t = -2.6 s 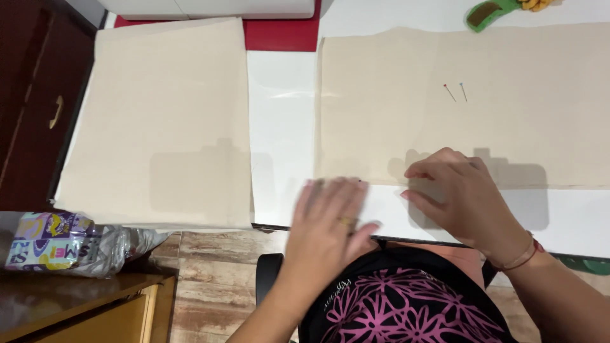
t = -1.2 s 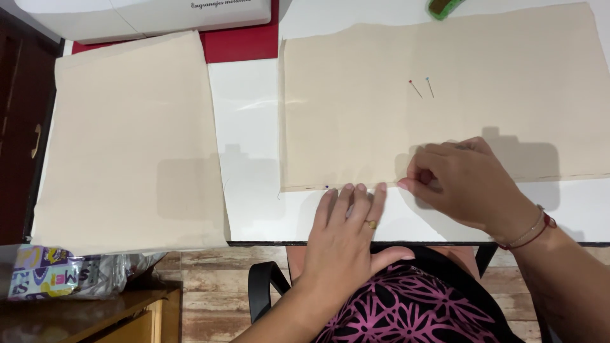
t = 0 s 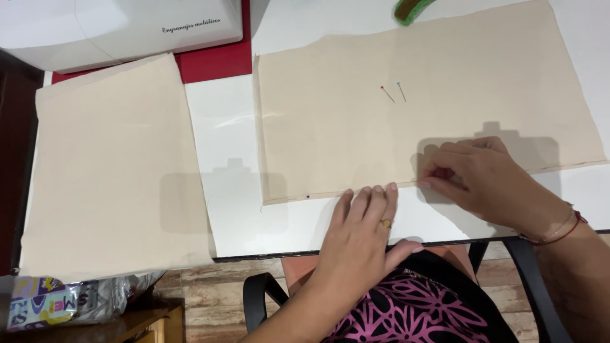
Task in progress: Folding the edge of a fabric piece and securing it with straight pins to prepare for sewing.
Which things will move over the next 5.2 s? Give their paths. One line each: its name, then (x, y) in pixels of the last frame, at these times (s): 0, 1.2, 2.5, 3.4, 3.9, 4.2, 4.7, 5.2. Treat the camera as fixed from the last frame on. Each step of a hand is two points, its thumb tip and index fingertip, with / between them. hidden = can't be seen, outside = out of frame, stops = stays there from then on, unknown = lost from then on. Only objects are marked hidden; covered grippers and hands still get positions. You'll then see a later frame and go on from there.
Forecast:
blue-headed straight pin: (401, 91) (401, 91) (424, 84) (459, 178) (451, 176) (453, 176) (445, 177) (442, 174)
left hand: (424, 247)/(392, 185) (467, 247)/(426, 178) (480, 244)/(444, 172) (480, 235)/(442, 175) (470, 236)/(435, 173) (458, 235)/(428, 180) (459, 240)/(428, 179) (457, 241)/(426, 204)
right hand: (424, 181)/(430, 187) (464, 177)/(465, 182) (428, 81)/(429, 85) (472, 183)/(464, 172) (465, 182)/(460, 172) (465, 184)/(460, 174) (478, 183)/(455, 175) (454, 173)/(450, 175)

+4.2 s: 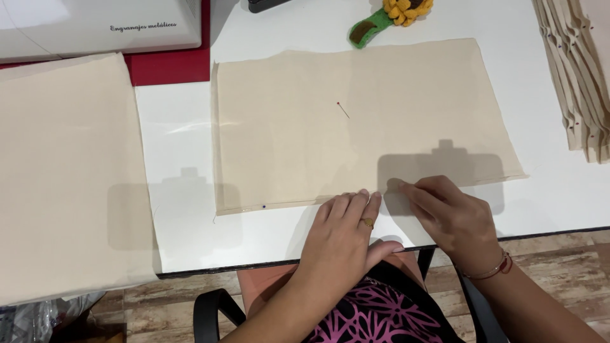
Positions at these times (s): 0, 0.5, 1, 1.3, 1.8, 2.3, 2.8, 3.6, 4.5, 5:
beige fabric piece: (362, 126) (363, 126) (363, 125) (365, 126) (366, 129) (366, 126) (351, 126) (333, 129) (340, 130) (338, 130)
blue-headed straight pin: (396, 190) (390, 191) (386, 188) (384, 185) (382, 186) (340, 200) stops
left hand: (402, 245)/(376, 193) (403, 249)/(376, 192) (400, 251)/(374, 216) (397, 247)/(360, 237) (401, 250)/(365, 241) (383, 230)/(363, 211) (280, 200)/(258, 163) (386, 231)/(377, 198) (403, 227)/(394, 190) (425, 236)/(409, 189)
right hand: (409, 198)/(404, 188) (419, 196)/(399, 189) (399, 187)/(395, 188) (401, 185)/(391, 181) (393, 184)/(387, 184) (408, 210)/(391, 197) (407, 205)/(407, 187) (391, 194)/(393, 194) (410, 194)/(411, 193) (423, 191)/(426, 189)

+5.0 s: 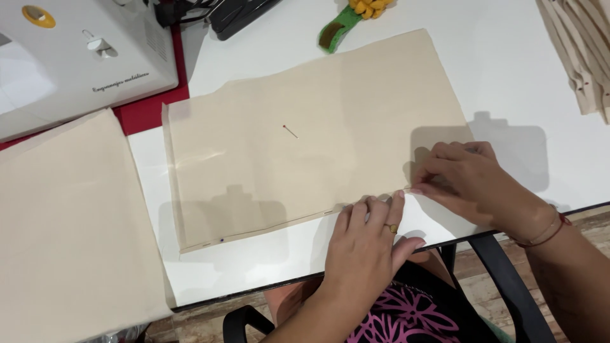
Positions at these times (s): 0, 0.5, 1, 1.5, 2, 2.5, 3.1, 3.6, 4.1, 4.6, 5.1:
beige fabric piece: (318, 141) (317, 141) (318, 140) (318, 142) (318, 142) (317, 143) (318, 141) (315, 139) (313, 141) (310, 147) (307, 147)
red-headed straight pin: (291, 131) (291, 131) (291, 131) (291, 131) (291, 131) (291, 131) (291, 131) (284, 132) (281, 140) (412, 113) (464, 113)
left hand: (422, 237)/(397, 191) (442, 244)/(406, 187) (459, 248)/(420, 184) (472, 252)/(434, 182) (495, 245)/(445, 181) (502, 239)/(457, 172) (507, 235)/(471, 167) (498, 230)/(460, 203) (503, 233)/(476, 183) (504, 230)/(459, 193) (501, 233)/(469, 171)
right hand: (418, 187)/(421, 185) (434, 186)/(446, 183) (453, 186)/(450, 180) (470, 184)/(469, 176) (468, 181)/(482, 172) (477, 175)/(490, 171) (492, 148)/(485, 144) (287, 130)/(298, 124) (289, 134)/(292, 140) (418, 115)/(413, 114) (468, 119)/(466, 110)

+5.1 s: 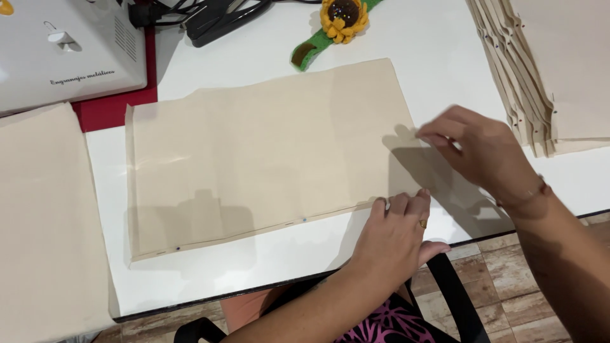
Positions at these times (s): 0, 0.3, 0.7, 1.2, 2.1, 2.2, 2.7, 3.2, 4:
red-headed straight pin: (417, 136) (428, 191) (427, 190) (420, 192) (406, 192) (405, 192) (400, 190) (408, 202) (408, 202)
left hand: (448, 248)/(422, 189) (448, 246)/(417, 199) (448, 253)/(417, 202) (430, 251)/(408, 211) (423, 243)/(403, 211) (422, 241)/(399, 215) (416, 241)/(383, 239) (416, 243)/(388, 237) unknown
right hand: (422, 142)/(421, 134) (442, 193)/(438, 184) (440, 193)/(434, 186) (432, 192)/(423, 187) (425, 187)/(411, 188) (425, 186)/(411, 188) (418, 189)/(409, 186) (414, 204)/(416, 189) (373, 117)/(379, 69)

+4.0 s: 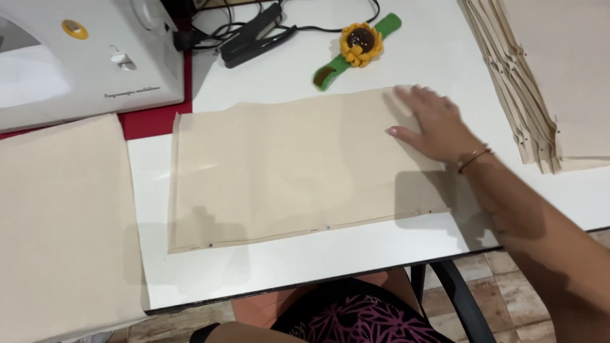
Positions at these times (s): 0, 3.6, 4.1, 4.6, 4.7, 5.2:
beige fabric piece: (62, 229) (29, 235) outside (289, 235) (292, 233) (342, 185)

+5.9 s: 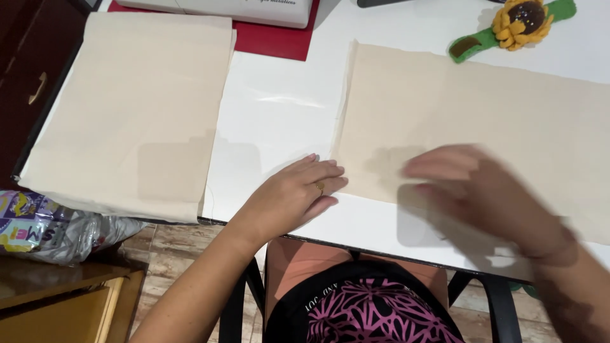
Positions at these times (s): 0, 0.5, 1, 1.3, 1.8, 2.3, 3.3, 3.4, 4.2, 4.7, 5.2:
beige fabric piece: (481, 143) (456, 137) (448, 136) (444, 136) (444, 137) (444, 137) (450, 135) (450, 137) (462, 137) (470, 140) (481, 140)
left hand: (336, 199)/(346, 178) (337, 198)/(333, 186) (326, 190)/(321, 189) (323, 187)/(319, 191) (322, 188)/(314, 196) (322, 205)/(329, 187) (362, 246)/(340, 188) (365, 250)/(345, 189) (382, 247)/(364, 193) (396, 250)/(372, 193) (410, 262)/(389, 196)
right hand: (420, 193)/(407, 177) (358, 194)/(369, 199) (350, 193)/(355, 194) (348, 191)/(355, 194) (347, 191)/(355, 194) (347, 192)/(356, 195) (372, 198)/(373, 197) (372, 197)/(375, 197) (391, 203)/(396, 195) (404, 206)/(411, 201) (417, 210)/(427, 205)

